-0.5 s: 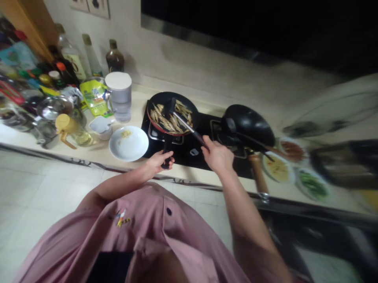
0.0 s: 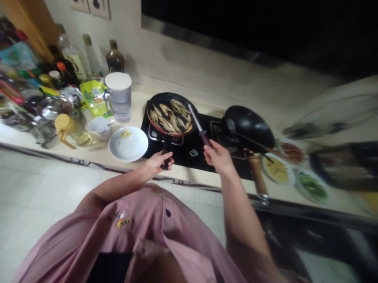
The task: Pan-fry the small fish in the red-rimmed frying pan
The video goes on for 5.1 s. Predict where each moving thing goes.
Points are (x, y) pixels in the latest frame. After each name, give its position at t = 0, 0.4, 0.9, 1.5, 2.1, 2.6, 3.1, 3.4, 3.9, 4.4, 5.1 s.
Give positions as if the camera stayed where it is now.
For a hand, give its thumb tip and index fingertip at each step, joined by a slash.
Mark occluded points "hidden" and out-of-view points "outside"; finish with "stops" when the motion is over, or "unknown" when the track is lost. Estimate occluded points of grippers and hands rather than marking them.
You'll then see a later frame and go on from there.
black spatula with metal shaft: (196, 121) (195, 119) (192, 115) (186, 123) (182, 122) (179, 121) (188, 116) (186, 116) (183, 120) (178, 119) (185, 116)
right hand: (204, 145)/(204, 141) (208, 150)/(200, 150) (205, 154)/(197, 152) (190, 148)/(191, 145) unknown

